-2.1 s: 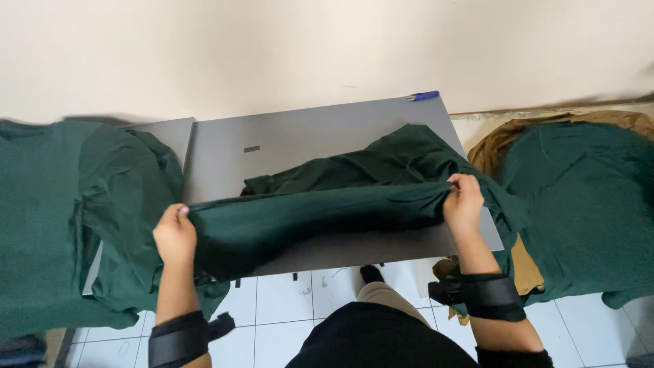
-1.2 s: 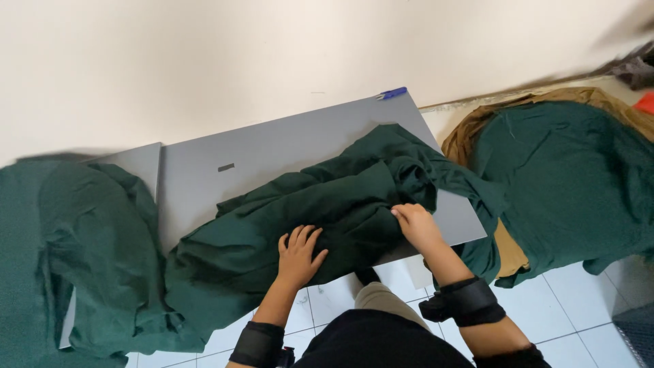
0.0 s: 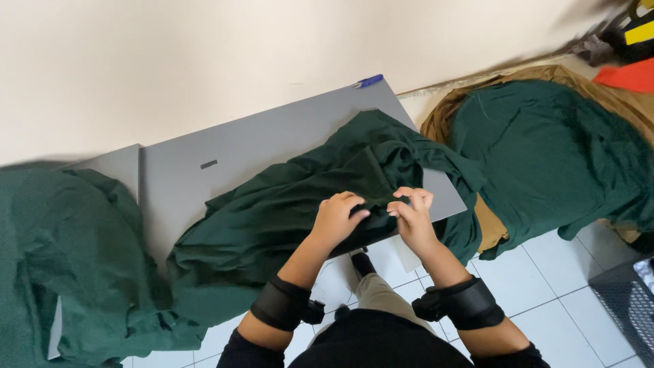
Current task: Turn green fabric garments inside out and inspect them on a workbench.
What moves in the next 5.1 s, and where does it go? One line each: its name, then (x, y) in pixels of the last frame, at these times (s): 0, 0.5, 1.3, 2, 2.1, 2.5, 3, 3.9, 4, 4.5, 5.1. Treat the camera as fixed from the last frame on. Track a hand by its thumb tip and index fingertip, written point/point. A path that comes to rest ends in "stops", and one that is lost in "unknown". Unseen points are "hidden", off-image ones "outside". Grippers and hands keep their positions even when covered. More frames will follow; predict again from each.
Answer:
dark green long-sleeved garment: (312, 199) (308, 199) (316, 195) (320, 195) (318, 187) (329, 201) (316, 201) (279, 204) (278, 207) (287, 191) (292, 195)
left hand: (366, 213)/(361, 202) (347, 185)/(348, 187) (364, 201)/(364, 199) (351, 208)/(359, 209) (339, 203)/(347, 202) (291, 212)/(287, 204) (194, 289)/(189, 287) (96, 236)/(99, 244) (118, 241)/(103, 244) (306, 211)/(305, 199) (334, 188)/(331, 186)
right hand: (397, 213)/(389, 209) (388, 209)/(391, 201) (394, 202)/(399, 202) (374, 202)/(376, 201) (383, 192)/(380, 193) (404, 195)/(405, 193) (389, 202)/(382, 196) (445, 153)/(442, 154) (425, 178)/(425, 178) (401, 202)/(402, 194) (404, 189)/(406, 189)

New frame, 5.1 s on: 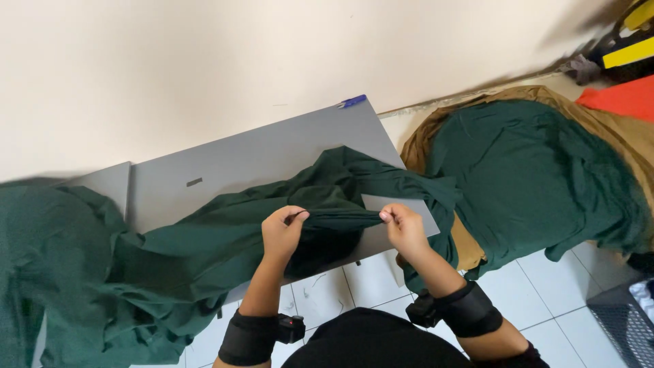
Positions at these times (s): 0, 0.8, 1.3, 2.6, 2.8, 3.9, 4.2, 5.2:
left hand: (308, 213)/(305, 211) (329, 225)/(325, 221) (331, 242)/(330, 236) (333, 236)/(337, 222) (330, 240)/(328, 221) (308, 229)/(309, 224) (293, 228)/(291, 225) (292, 226)/(291, 223)
right hand: (379, 216)/(381, 216) (353, 223)/(353, 219) (353, 222)/(355, 218) (366, 243)/(365, 243) (368, 232)/(366, 223) (379, 231)/(379, 231) (399, 217)/(397, 219) (354, 227)/(357, 226)

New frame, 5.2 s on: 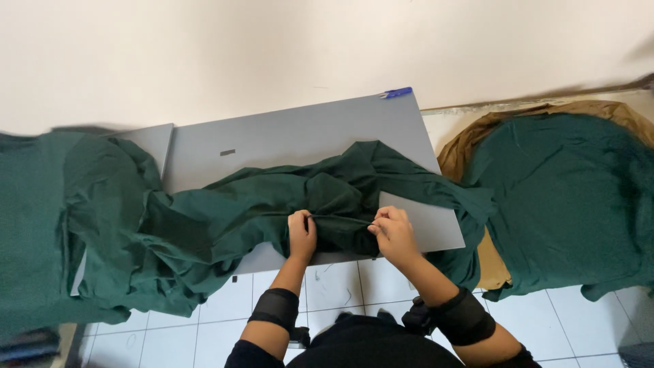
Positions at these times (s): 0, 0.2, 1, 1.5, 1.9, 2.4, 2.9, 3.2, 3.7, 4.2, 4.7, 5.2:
dark green long-sleeved garment: (276, 204) (273, 208) (263, 212) (269, 209) (273, 211) (273, 208) (279, 213) (279, 214) (290, 209) (290, 217) (287, 211) (275, 214)
left hand: (311, 218)/(310, 214) (332, 221)/(328, 215) (323, 223)/(319, 221) (344, 228)/(344, 225) (343, 229)/(345, 226) (349, 231)/(338, 212) (374, 239)/(376, 233) (358, 235)/(360, 228) (366, 231)/(369, 223) (376, 260)/(367, 216) (358, 241)/(365, 210) (354, 241)/(361, 210)
right hand: (369, 228)/(374, 227) (370, 219)/(370, 221) (387, 211)/(390, 210) (387, 252)/(381, 253) (380, 244)/(386, 237) (416, 209)/(420, 218) (403, 211)/(406, 221) (406, 212)/(410, 213) (399, 228)/(397, 219) (423, 222)/(419, 222) (446, 240)/(442, 238) (424, 233)/(420, 231)

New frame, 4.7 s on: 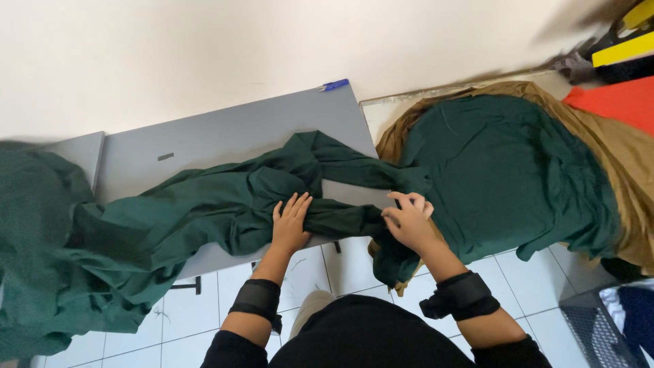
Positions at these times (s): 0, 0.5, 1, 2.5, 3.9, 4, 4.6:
dark green long-sleeved garment: (230, 204) (219, 209) (219, 210) (242, 198) (237, 206) (239, 208) (229, 206)
left hand: (307, 230)/(311, 198) (304, 230)/(307, 199) (309, 234)/(311, 200) (338, 215)/(336, 211) (342, 242)/(337, 202) (333, 237)/(335, 204) (317, 227)/(322, 199)
right hand: (388, 220)/(385, 219) (369, 215)/(365, 214) (395, 212)/(397, 202) (374, 202)/(370, 199) (366, 211)/(360, 209) (372, 206)/(366, 202) (400, 207)/(403, 202)

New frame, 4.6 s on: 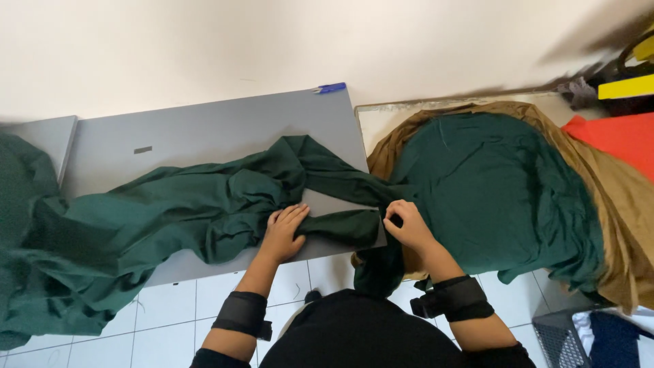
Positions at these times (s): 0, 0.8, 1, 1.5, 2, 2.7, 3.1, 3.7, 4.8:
left hand: (300, 237)/(307, 208) (348, 238)/(343, 230) (348, 242)/(342, 223) (336, 229)/(335, 224) (349, 238)/(339, 236) (339, 231)/(339, 223) (341, 231)/(339, 224) (336, 228)/(337, 223) (333, 226)/(333, 221)
right hand: (385, 223)/(389, 218) (359, 227)/(358, 222) (367, 216)/(368, 215) (373, 218)/(375, 216) (368, 232)/(369, 227) (380, 213)/(384, 216) (373, 237)/(370, 226) (365, 225)/(362, 223) (373, 229)/(368, 225)

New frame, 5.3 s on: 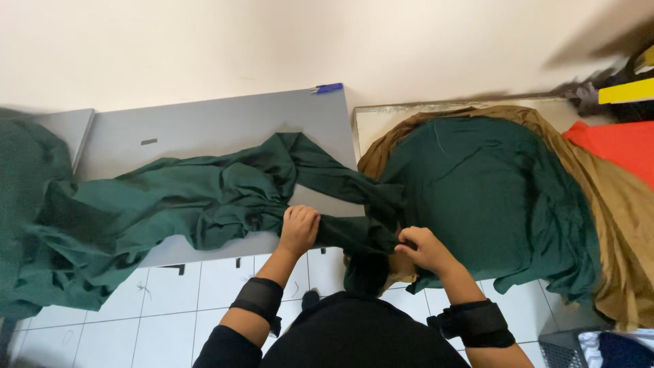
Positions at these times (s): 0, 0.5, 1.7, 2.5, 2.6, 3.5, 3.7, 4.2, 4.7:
dark green long-sleeved garment: (209, 199) (219, 202) (233, 207) (215, 192) (216, 194) (268, 222) (267, 230) (266, 228) (245, 231)
left hand: (317, 217)/(317, 214) (319, 227)/(320, 221) (106, 221)/(49, 223) (225, 219)/(220, 208) (227, 220)/(225, 214) (216, 207)/(213, 203) (231, 212)/(228, 209) (237, 220)/(235, 219) (202, 220)/(201, 215)
right hand: (395, 249)/(403, 243) (414, 247)/(423, 251) (404, 199)/(402, 195) (317, 167)/(309, 158) (316, 163)/(307, 157) (355, 176)/(363, 180) (352, 196)/(339, 183) (310, 216)/(304, 198) (349, 226)/(347, 214)

